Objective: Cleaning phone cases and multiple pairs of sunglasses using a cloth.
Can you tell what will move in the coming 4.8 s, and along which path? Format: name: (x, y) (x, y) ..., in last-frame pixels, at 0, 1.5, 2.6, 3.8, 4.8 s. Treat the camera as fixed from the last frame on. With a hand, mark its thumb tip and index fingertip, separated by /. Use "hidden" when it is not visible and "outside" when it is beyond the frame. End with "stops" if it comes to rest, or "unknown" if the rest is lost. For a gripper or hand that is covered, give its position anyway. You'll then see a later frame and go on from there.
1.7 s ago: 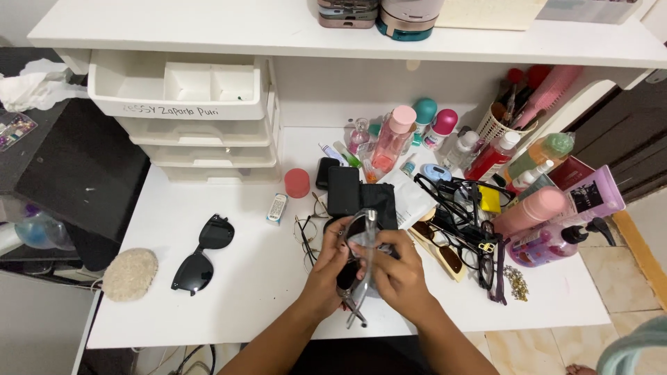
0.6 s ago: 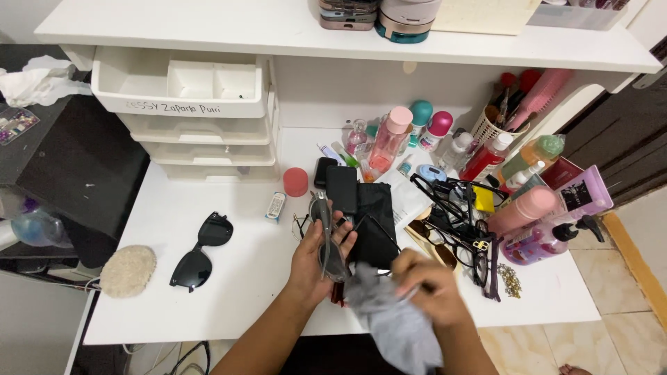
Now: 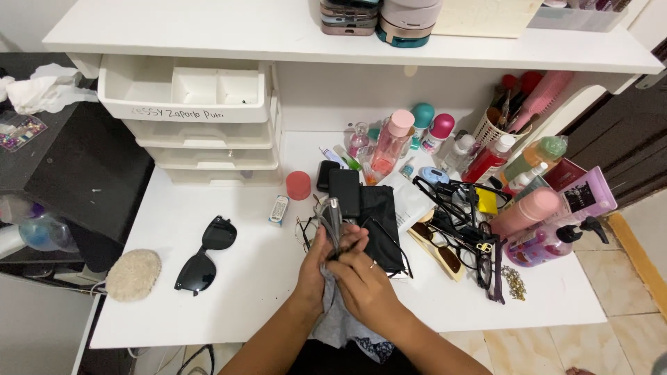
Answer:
clear gray-framed sunglasses: (331, 231) (336, 238) (237, 256) (222, 249) (230, 261)
gray patterned cloth: (344, 318) (365, 272) (299, 262) stops
black-framed eyeglasses: (384, 248) (384, 248) hidden hidden (394, 239)
left hand: (320, 228)/(355, 231) (329, 236)/(345, 215) (216, 275)/(219, 257) (226, 273)/(216, 256) (362, 256)/(362, 258)
right hand: (342, 273)/(333, 263) (341, 263)/(345, 226) (247, 237)/(247, 222) (258, 219)/(250, 199) (373, 287)/(373, 255)

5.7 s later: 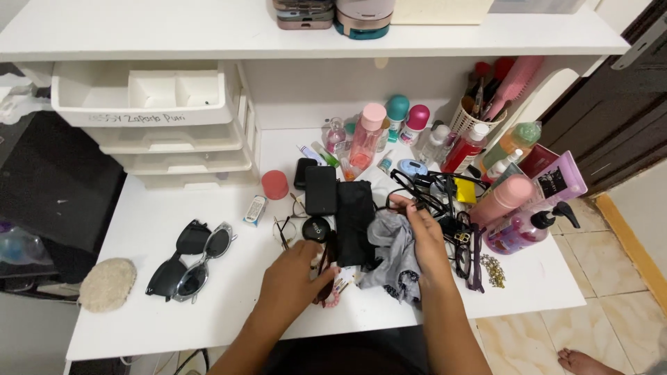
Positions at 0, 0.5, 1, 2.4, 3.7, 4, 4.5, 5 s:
gray patterned cloth: (396, 255) (405, 283) (405, 268) (329, 257) (330, 261) (379, 221) (375, 251) (363, 257)
reddish-brown sunglasses: (327, 267) (324, 254) (325, 232) (344, 232) (334, 233) (342, 257) (348, 251) (359, 263)
black-framed eyeglasses: (401, 206) (374, 218) (379, 229) stops
left hand: (336, 267)/(319, 248) (317, 269)/(310, 269) (310, 245)/(310, 243) (306, 230)/(335, 220) (287, 230)/(323, 225) (328, 257)/(336, 240) (348, 259)/(341, 241) (359, 279)/(353, 262)
right hand: (410, 205)/(393, 202) (399, 226)/(396, 222) (427, 273)/(428, 237) (330, 276)/(317, 265) (324, 285)/(313, 272) (408, 209)/(409, 194) (399, 233)/(410, 215) (369, 240)/(379, 206)

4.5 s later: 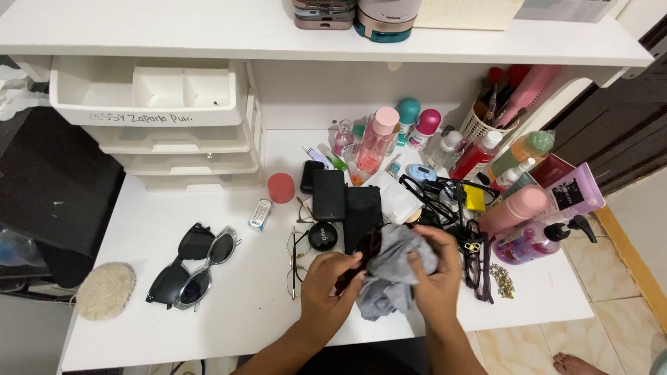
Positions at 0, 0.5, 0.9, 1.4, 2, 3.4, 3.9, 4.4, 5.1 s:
gray patterned cloth: (394, 271) (382, 277) (381, 282) (370, 295) (409, 304) (368, 278) (377, 287) (367, 294) (364, 298)
reddish-brown sunglasses: (357, 262) (370, 275) (370, 275) (356, 255) (346, 259) (348, 278) (359, 287) (360, 283) (344, 264)
left hand: (362, 275)/(356, 256) (374, 296)/(369, 279) (372, 283)/(368, 267) (353, 268)/(355, 252) (342, 258)/(348, 245) (345, 259)/(351, 258) (352, 273)/(360, 272) (350, 267)/(355, 270) (335, 257)/(337, 261)
right hand: (415, 248)/(427, 230) (384, 255)/(396, 221) (390, 263)/(386, 236) (362, 269)/(365, 252) (434, 238)/(415, 250) (375, 281)/(356, 258) (360, 276)/(363, 232) (381, 258)/(373, 227) (371, 271)/(380, 243)

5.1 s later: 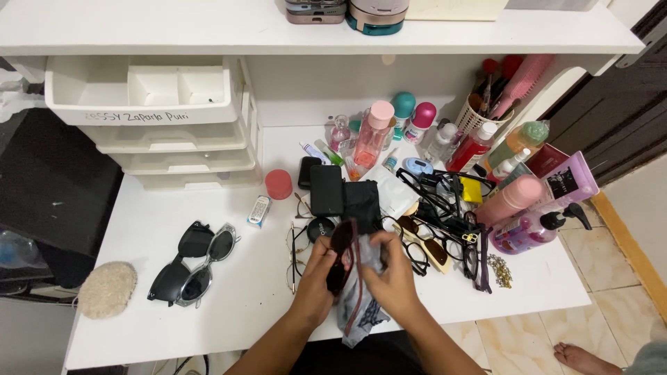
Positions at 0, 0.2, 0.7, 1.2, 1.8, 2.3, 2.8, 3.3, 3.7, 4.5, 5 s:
gray patterned cloth: (363, 292) (359, 293) (344, 295) (348, 292) (351, 290) (367, 299) (368, 303) (372, 308) (370, 305) (396, 295) (347, 293)
reddish-brown sunglasses: (342, 258) (335, 255) (334, 246) (330, 247) (326, 248) (314, 240) (327, 244) (332, 254) (330, 252) (319, 245) (314, 267)
left hand: (333, 252)/(336, 255) (326, 244)/(336, 231) (323, 244)/(332, 235) (324, 243)/(332, 217) (322, 244)/(327, 218) (306, 240)/(312, 211) (323, 248)/(327, 218) (304, 236)/(309, 224) (306, 235)/(303, 227) (284, 234)/(278, 218) (306, 245)/(316, 236)
right hand: (369, 265)/(377, 237) (361, 274)/(361, 256) (353, 281)/(334, 265) (356, 283)/(332, 262) (353, 286)/(331, 262) (382, 288)/(374, 271) (361, 273)/(366, 242) (372, 276)/(367, 255) (382, 275)/(371, 264) (406, 249)/(412, 256) (322, 286)/(300, 270)

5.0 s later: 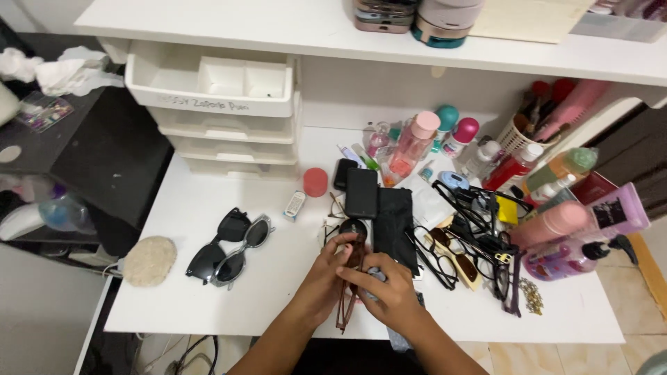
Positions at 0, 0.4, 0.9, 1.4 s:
gray patterned cloth: (384, 297) (360, 288) (342, 293) (321, 269)
reddish-brown sunglasses: (351, 267) (326, 277) (260, 271) (244, 267)
left hand: (345, 245)/(354, 237) (315, 307)/(305, 282) (244, 292)/(232, 279) (228, 290)/(212, 283)
right hand: (357, 287)/(340, 268) (342, 277)/(328, 257) (271, 271)/(264, 259) (263, 270)/(249, 259)

